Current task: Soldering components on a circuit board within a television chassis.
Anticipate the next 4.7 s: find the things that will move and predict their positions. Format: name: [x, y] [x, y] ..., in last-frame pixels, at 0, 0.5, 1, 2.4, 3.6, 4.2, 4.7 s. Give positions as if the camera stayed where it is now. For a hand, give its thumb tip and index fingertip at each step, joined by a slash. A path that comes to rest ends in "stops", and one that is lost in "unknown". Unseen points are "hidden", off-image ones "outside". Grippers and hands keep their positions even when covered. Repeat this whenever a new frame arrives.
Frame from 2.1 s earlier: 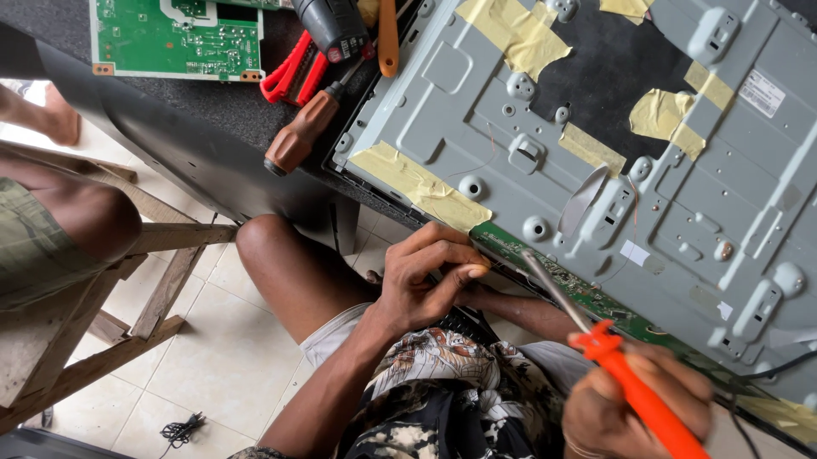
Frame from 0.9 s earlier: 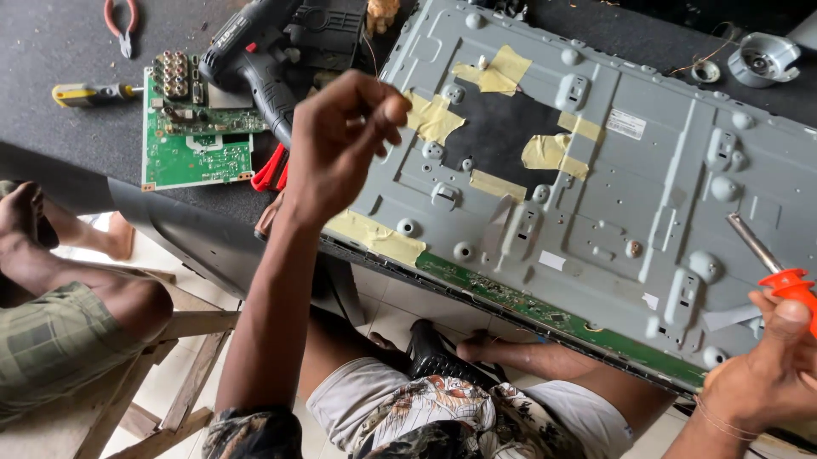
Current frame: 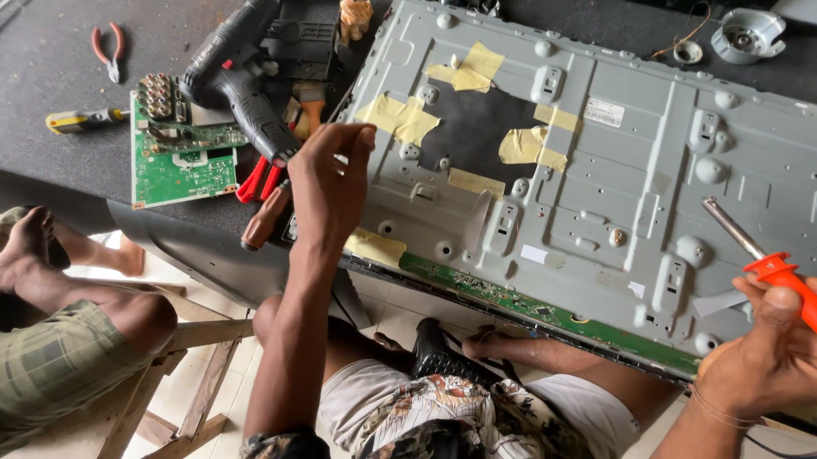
orange-handled soldering iron: [774, 274] [733, 351] [648, 392] [571, 391] [570, 389] [554, 391] [547, 387]
left hand: [370, 137]/[377, 141] [481, 314]/[481, 297] [499, 297]/[495, 293] [462, 316]/[461, 321] stops
right hand: [793, 293]/[800, 282] [765, 380]/[758, 365] [655, 405]/[677, 398] [560, 398]/[585, 391] [559, 396]/[585, 391] [544, 398]/[568, 397] [536, 394]/[558, 397]

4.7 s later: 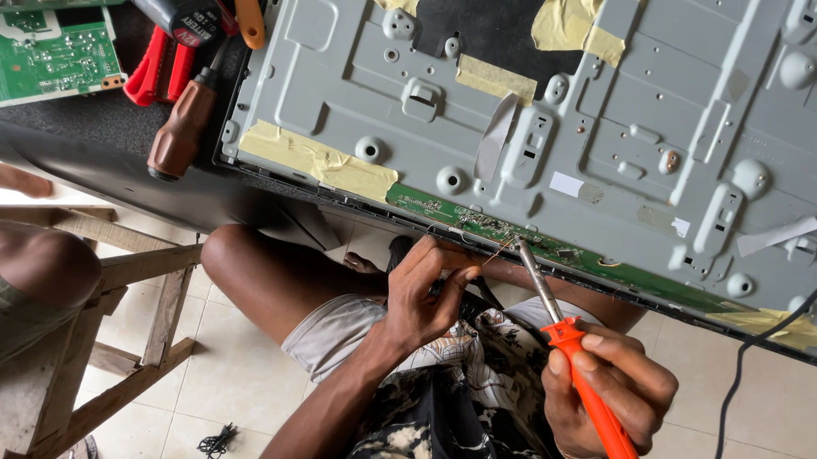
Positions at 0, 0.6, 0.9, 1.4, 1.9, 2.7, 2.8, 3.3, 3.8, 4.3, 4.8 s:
orange-handled soldering iron: [574, 349] [582, 347] [585, 346] [583, 342] [583, 341] [584, 351] [579, 348] [580, 347] [581, 345] [592, 344] [590, 343]
left hand: [473, 266]/[472, 270] [472, 265]/[470, 271] [473, 266]/[469, 272] [474, 271]/[469, 276] [476, 267]/[475, 268] [484, 279]/[479, 279] [486, 279]/[483, 279] [486, 275]/[481, 278] stops
right hand: [559, 357]/[589, 363] [570, 355]/[600, 357] [572, 352]/[592, 351] [575, 352]/[615, 359] [574, 349]/[611, 354] [572, 361]/[603, 360] [568, 359]/[600, 358] [566, 353]/[598, 355] [567, 353]/[601, 354] [580, 345]/[615, 344] [581, 342]/[587, 343]

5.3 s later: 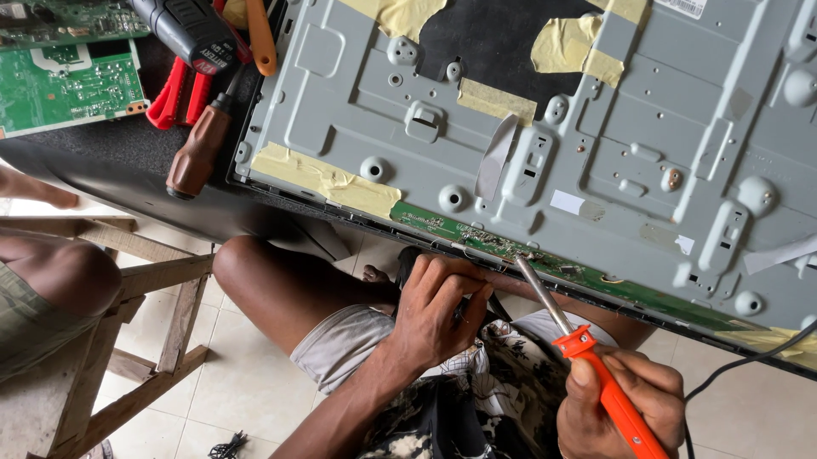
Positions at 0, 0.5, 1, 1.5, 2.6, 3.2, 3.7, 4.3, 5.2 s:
orange-handled soldering iron: [591, 360] [586, 363] [586, 364] [589, 363] [594, 363] [595, 363] [593, 363] [577, 365] [576, 368]
right hand: [586, 361]/[591, 368] [585, 364]/[580, 371] [584, 362]/[584, 372] [587, 360]/[580, 372] [588, 358]/[577, 360] [589, 366]/[618, 361] [578, 370]/[616, 366] [558, 368]/[598, 368] [557, 366]/[591, 372]

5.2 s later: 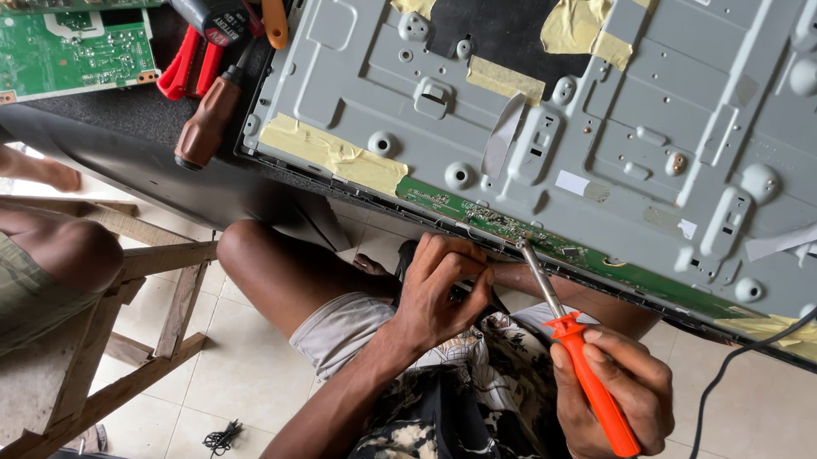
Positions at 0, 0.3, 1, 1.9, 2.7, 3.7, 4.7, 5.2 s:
orange-handled soldering iron: [577, 347] [579, 345] [582, 346] [758, 316] outside outside [718, 391] [714, 391]
left hand: [488, 270]/[481, 268] [488, 269]/[481, 269] [489, 269]/[482, 270] [480, 270]/[475, 269] outside [597, 319]/[596, 288] [593, 310]/[590, 312] [589, 307]/[586, 311]
right hand: [558, 346]/[592, 351] [559, 346]/[596, 349] [563, 346]/[601, 351] [744, 344]/[788, 349] outside outside [713, 397]/[731, 390] [712, 397]/[731, 393]

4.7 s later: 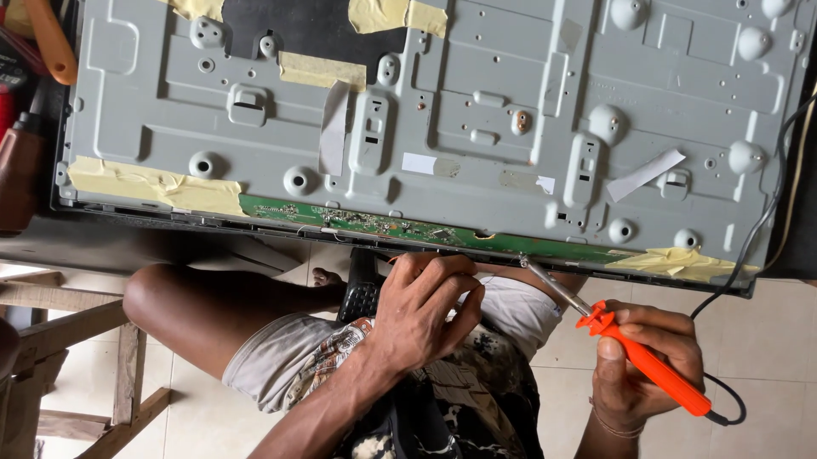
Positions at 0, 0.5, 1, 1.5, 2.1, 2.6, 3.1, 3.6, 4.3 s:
orange-handled soldering iron: [615, 334] [613, 335] [611, 340] [604, 347] [613, 346] [618, 343] [600, 338] [669, 349] [655, 240]
left hand: [474, 285]/[473, 288] [472, 282]/[471, 287] [473, 281]/[470, 285] [475, 282]/[470, 287] [475, 284]/[470, 288] [475, 284]/[470, 289] [474, 285]/[466, 293] [453, 286]/[453, 289] outside
right hand: [611, 342]/[627, 331] [611, 342]/[629, 333] [604, 345]/[621, 338] [591, 350]/[611, 349] [596, 342]/[621, 340] [601, 343]/[630, 335] [582, 340]/[614, 332] [667, 362]/[703, 350] [679, 266]/[669, 272]

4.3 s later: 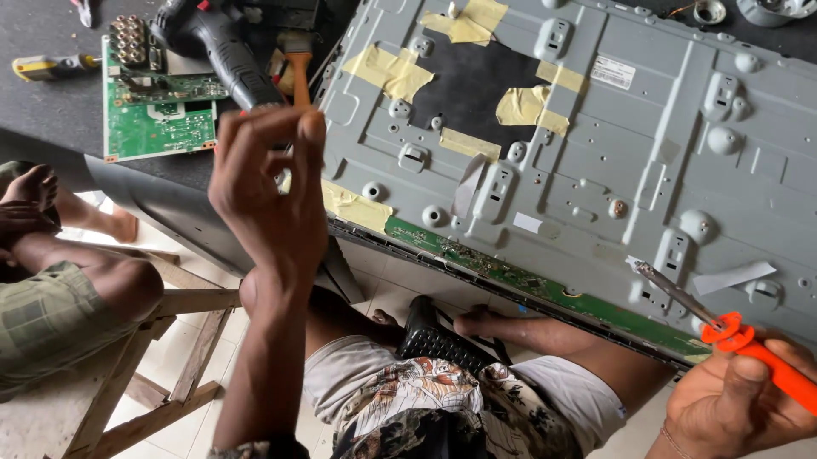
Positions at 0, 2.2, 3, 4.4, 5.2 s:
orange-handled soldering iron: [730, 335] [710, 293] [661, 307] [647, 283] [661, 286]
left hand: [319, 119]/[320, 125] [418, 249]/[417, 246] [428, 265]/[415, 250] [368, 226]/[364, 209] [404, 252]/[408, 243]
right hand: [753, 361]/[744, 372] [774, 348]/[747, 317] [685, 329]/[702, 320] [677, 295]/[671, 292] [676, 293]/[676, 288]

